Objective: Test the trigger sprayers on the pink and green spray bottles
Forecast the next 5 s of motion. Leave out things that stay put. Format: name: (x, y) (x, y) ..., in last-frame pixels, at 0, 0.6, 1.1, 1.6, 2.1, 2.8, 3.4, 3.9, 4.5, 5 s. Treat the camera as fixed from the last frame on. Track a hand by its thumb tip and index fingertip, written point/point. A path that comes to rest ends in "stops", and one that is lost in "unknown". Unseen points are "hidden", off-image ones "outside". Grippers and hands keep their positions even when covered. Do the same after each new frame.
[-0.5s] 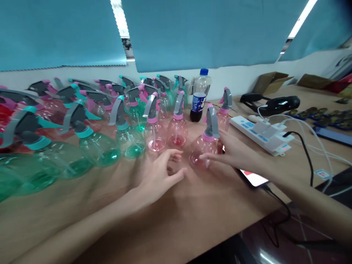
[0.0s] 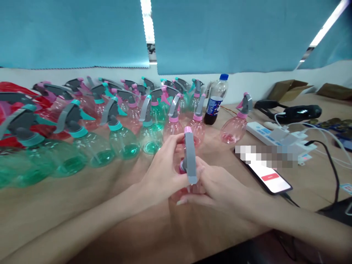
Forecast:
pink spray bottle with grey trigger head: (185, 169) (149, 170) (147, 169) (147, 170) (149, 168) (149, 168) (146, 168) (146, 170) (149, 168) (149, 168)
left hand: (198, 170)/(193, 140) (154, 159)/(157, 154) (153, 160)/(150, 158) (153, 160)/(151, 157) (159, 159)/(166, 143) (156, 162)/(163, 146) (154, 163)/(157, 153) (153, 164)/(154, 156) (155, 162)/(160, 147) (156, 161)/(159, 150)
right hand: (179, 204)/(183, 182) (164, 194)/(161, 167) (175, 194)/(169, 166) (175, 192)/(168, 166) (176, 181)/(170, 162) (176, 179)/(172, 162) (177, 178)/(173, 161) stops

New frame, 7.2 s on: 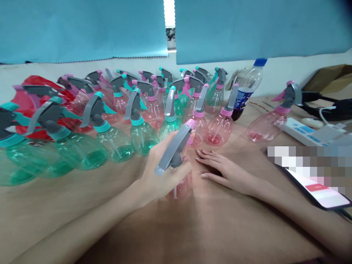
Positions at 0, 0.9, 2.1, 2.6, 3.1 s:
left hand: (183, 160)/(186, 150) (182, 160)/(186, 150) (183, 159)/(179, 154) unknown

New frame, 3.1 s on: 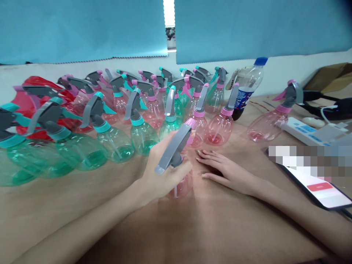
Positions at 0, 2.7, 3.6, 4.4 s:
pink spray bottle with grey trigger head: (177, 166) (192, 165) (274, 131) (246, 113)
left hand: (182, 161)/(184, 152) (199, 154)/(202, 139) (251, 161)/(250, 140) (229, 166)/(235, 162)
right hand: (204, 177)/(195, 160) (206, 186)/(198, 157) (259, 142)/(267, 119) (240, 122)/(247, 101)

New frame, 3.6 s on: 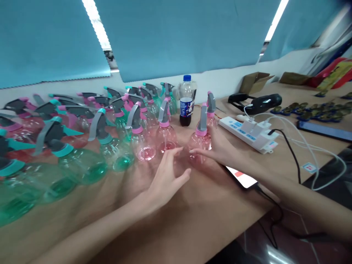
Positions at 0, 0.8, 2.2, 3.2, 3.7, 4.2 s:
pink spray bottle with grey trigger head: (200, 139) (186, 125) stops
pink spray bottle with grey trigger head: (211, 120) (211, 120) (222, 115) (132, 188) (132, 187) (135, 184)
left hand: (188, 170)/(184, 151) (175, 177)/(179, 173) (172, 189)/(177, 184) (131, 180)/(125, 161) (129, 180)/(130, 175) (141, 178)/(140, 164)
right hand: (191, 151)/(196, 129) (182, 133)/(185, 115) (209, 125)/(211, 116) (109, 251)/(122, 187) (161, 179)/(160, 172) (161, 186)/(157, 168)

